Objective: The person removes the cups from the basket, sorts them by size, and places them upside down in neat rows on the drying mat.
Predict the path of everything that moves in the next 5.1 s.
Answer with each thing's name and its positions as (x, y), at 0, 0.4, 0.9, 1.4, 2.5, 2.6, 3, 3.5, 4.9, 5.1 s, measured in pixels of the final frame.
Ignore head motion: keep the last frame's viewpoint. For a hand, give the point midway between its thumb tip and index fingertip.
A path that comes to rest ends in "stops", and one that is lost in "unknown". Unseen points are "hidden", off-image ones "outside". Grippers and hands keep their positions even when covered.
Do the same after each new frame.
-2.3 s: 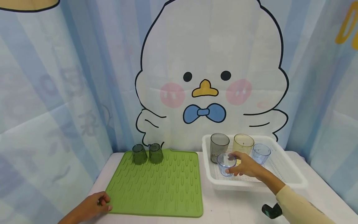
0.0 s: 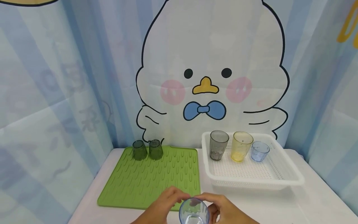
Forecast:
small clear blue cup: (194, 213) (192, 215) (190, 215) (191, 211) (195, 204) (195, 203) (191, 202) (184, 202) (170, 159) (170, 157)
left hand: (192, 211) (192, 213) (191, 213) (191, 209) (185, 203) (185, 202) (183, 205) (178, 205) (116, 196) (113, 196)
right hand: (197, 211) (195, 212) (193, 215) (187, 221) (203, 199) (202, 197) (198, 194) (188, 192) (170, 152) (170, 150)

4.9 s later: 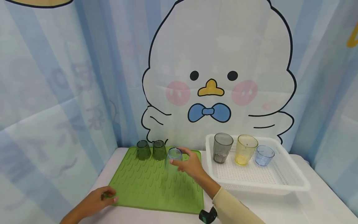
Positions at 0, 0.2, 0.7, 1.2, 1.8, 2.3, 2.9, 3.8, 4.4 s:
small clear blue cup: (174, 161) (174, 158) (174, 153) stops
right hand: (174, 153) (174, 151) (173, 147) (176, 145) (174, 146) (174, 146) (176, 142) (201, 157) (249, 136)

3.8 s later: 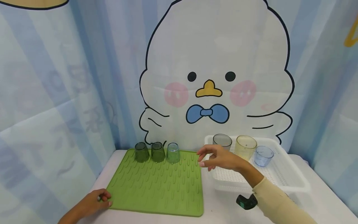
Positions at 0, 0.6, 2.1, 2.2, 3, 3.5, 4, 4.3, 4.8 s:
right hand: (199, 159) (248, 137) (268, 146) (268, 147) (265, 155) (264, 157) (263, 157) (263, 157) (267, 155)

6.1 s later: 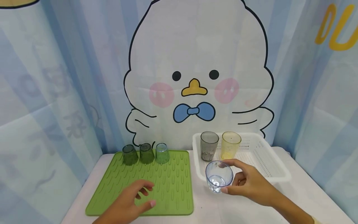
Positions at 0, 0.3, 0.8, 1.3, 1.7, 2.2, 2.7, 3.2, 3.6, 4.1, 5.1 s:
small clear blue cup: (219, 177) (204, 192) (190, 204) (186, 211) (185, 211) (185, 207) (189, 201) (185, 196) (180, 194) (174, 190) (170, 163)
left hand: (157, 191) (171, 195) (185, 203) (187, 209) (187, 209) (187, 205) (181, 197) (179, 195) (178, 198) (164, 196) (105, 199)
right hand: (222, 176) (208, 189) (195, 202) (192, 207) (188, 213) (183, 214) (194, 200) (192, 190) (185, 186) (176, 181) (171, 156)

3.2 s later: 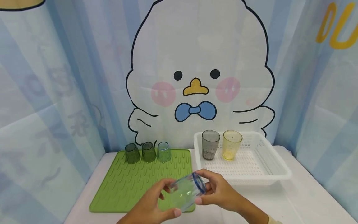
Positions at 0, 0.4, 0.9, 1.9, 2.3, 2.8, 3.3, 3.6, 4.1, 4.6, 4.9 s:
small clear blue cup: (187, 192) (182, 190) (176, 186) (172, 161) (175, 154) (177, 152) stops
left hand: (181, 191) (180, 194) (166, 193) (108, 196) (103, 197) (100, 200) (101, 201) (101, 201) (101, 201) (104, 201) (108, 201)
right hand: (194, 186) (186, 183) (178, 178) (173, 154) (176, 149) (178, 148) (181, 147) (182, 146) (177, 143) (171, 149) (175, 154)

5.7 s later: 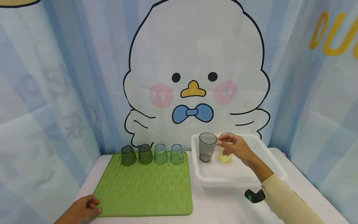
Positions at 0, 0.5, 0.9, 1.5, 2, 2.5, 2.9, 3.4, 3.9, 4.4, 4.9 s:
tall clear yellow cup: (227, 149) (227, 149) (227, 149) (227, 148) (230, 151) (235, 148) (234, 154) (227, 164) (206, 188) (189, 202) (186, 204)
left hand: (104, 206) (104, 206) (104, 205) (104, 205) (104, 204) (112, 199) (127, 196) (145, 192) (164, 190) (181, 195) (187, 198)
right hand: (218, 142) (233, 131) (232, 136) (230, 142) (230, 142) (236, 139) (235, 147) (228, 158) (208, 185) (192, 197) (190, 200)

